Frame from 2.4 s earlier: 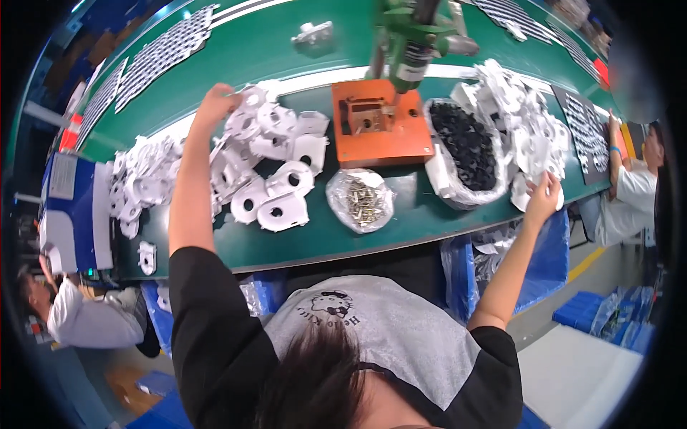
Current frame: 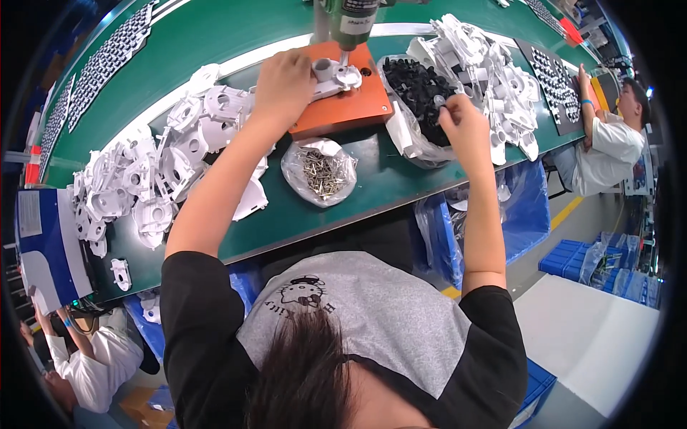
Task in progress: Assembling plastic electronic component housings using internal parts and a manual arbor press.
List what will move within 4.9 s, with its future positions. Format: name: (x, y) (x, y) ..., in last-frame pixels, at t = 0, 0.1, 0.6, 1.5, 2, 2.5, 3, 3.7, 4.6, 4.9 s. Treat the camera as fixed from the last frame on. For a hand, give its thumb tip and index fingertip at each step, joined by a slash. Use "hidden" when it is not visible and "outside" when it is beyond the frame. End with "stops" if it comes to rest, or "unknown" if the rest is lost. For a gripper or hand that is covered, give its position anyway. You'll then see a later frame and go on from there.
small black plastic insert: (441, 103) (445, 99) (360, 65) (338, 74) stops
press lever with red grip: hidden hidden hidden hidden hidden hidden hidden outside (474, 72) (468, 68)
left hand: (310, 72)/(305, 64) (317, 91)/(310, 83) (324, 105)/(318, 92) (339, 122)/(320, 89) (338, 122)/(322, 87) (338, 124)/(322, 85) (345, 115)/(336, 65) (348, 117)/(343, 70) (338, 128)/(320, 74) (329, 105)/(304, 58)
right hand: (437, 111)/(442, 103) (440, 105)/(445, 94) (367, 65)/(365, 61) (394, 159)/(397, 156) (375, 121)/(383, 117) (346, 71)/(354, 66) (344, 74)/(354, 65) outside (541, 191)/(526, 177) (541, 178)/(527, 146)

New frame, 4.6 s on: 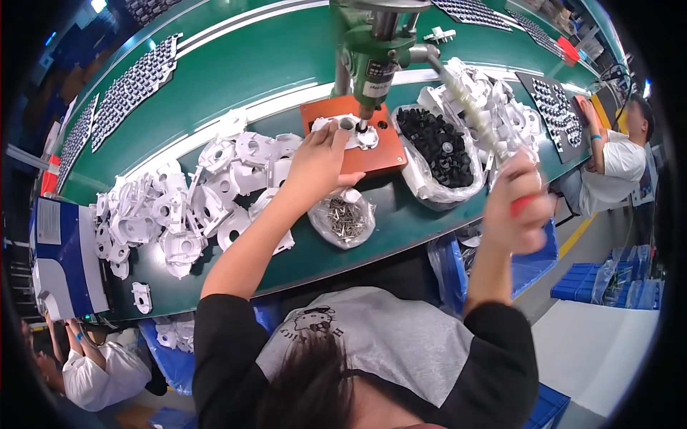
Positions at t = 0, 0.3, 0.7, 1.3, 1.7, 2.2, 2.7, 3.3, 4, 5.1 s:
white plastic housing: (349, 132) (347, 132) (310, 109) (265, 37) (265, 37) (265, 37) (265, 37) (265, 37) hidden hidden
white plastic housing: hidden hidden hidden (244, 114) (262, 124) (369, 188) (402, 183) (386, 204) (360, 167) (371, 200)
white plastic housing cover: hidden hidden hidden (498, 178) (507, 181) (505, 184) (414, 183) hidden hidden hidden
press lever with red grip: (478, 120) (473, 117) (401, 20) (415, 21) (415, 21) hidden hidden hidden hidden hidden
left hand: (359, 175)/(343, 126) (351, 154)/(328, 110) (305, 102)/(297, 93) (255, 119)/(232, 105) (249, 122)/(250, 115) (343, 164)/(355, 161) (388, 177)/(391, 159) (374, 206)/(381, 186) (341, 145)/(331, 142) (370, 186)/(355, 183)
right hand: (534, 225)/(523, 213) (534, 213)/(522, 187) outside (489, 185)/(505, 179) (501, 195)/(516, 194) (523, 186)/(505, 179) (408, 215)/(429, 162) (397, 198)/(403, 187) (429, 180)/(423, 162) (394, 187)/(384, 178)

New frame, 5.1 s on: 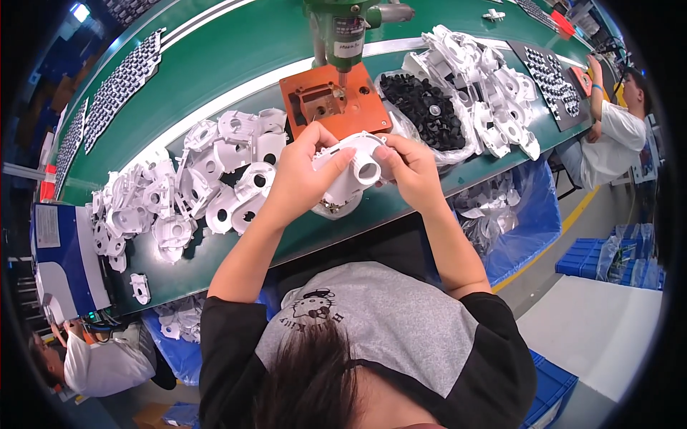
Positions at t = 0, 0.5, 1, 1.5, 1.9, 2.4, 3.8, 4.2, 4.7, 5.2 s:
white plastic housing: (352, 166) (349, 174) (347, 162) (346, 111) (331, 100) (320, 101) (317, 103) (316, 103) (314, 102) (310, 103)
small black plastic insert: hidden hidden hidden hidden (438, 110) (335, 96) (302, 102) stops
small metal pin: hidden hidden hidden hidden hidden hidden (328, 185) (359, 126) (353, 88) hidden
left hand: (349, 151)/(334, 150) (337, 169)/(335, 153) (338, 163)/(328, 144) (328, 130)/(326, 122) (322, 119)/(322, 109) (335, 145)/(325, 109) stops
right hand: (376, 151)/(366, 143) (373, 161)/(358, 144) (377, 150)/(364, 145) (417, 107)/(415, 98) (434, 109)/(435, 104) (350, 92)/(352, 87) (334, 195)/(335, 191) (358, 125)/(357, 122) (348, 87)/(352, 69) (354, 114)/(352, 96)

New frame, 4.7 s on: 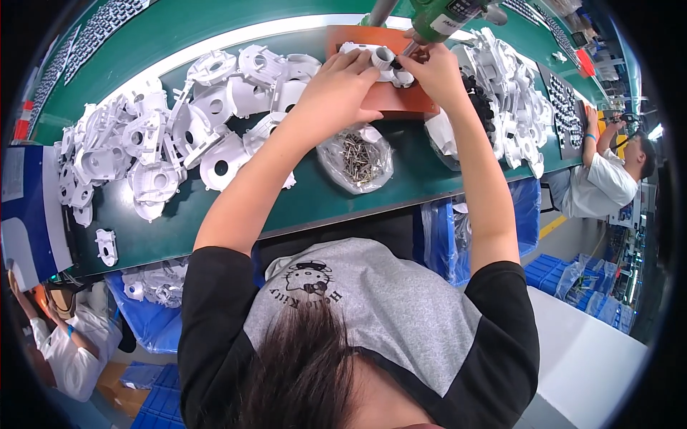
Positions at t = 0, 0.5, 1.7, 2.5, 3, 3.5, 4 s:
white plastic housing: (378, 62) (372, 61) (361, 57) (395, 58) outside stops
white plastic housing: hidden hidden hidden hidden (258, 63) (258, 54) (396, 121)
white plastic housing cover: hidden hidden hidden hidden (522, 153) (524, 143) (503, 144)
left hand: (372, 109)/(374, 71) (373, 112)/(374, 74) (377, 112)/(377, 61) (367, 54)/(360, 34) (286, 38)/(272, 16) (250, 38)/(260, 24) (385, 79)/(395, 69)
right hand: (398, 57)/(406, 40) (400, 87)/(403, 67) (612, 84)/(593, 75) outside (511, 151)/(521, 146) (514, 140)/(526, 143) (509, 149)/(507, 137)

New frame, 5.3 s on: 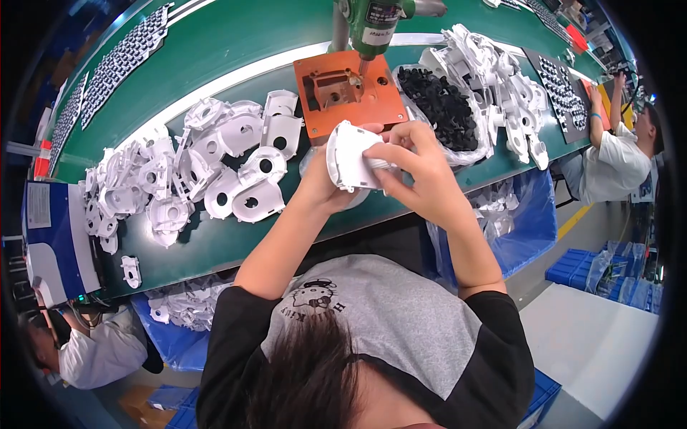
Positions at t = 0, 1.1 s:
white plastic housing: (354, 157) (356, 81)
left hand: (347, 132)/(375, 126) (334, 95)/(338, 87)
right hand: (386, 167)/(374, 151) (445, 100)/(443, 89)

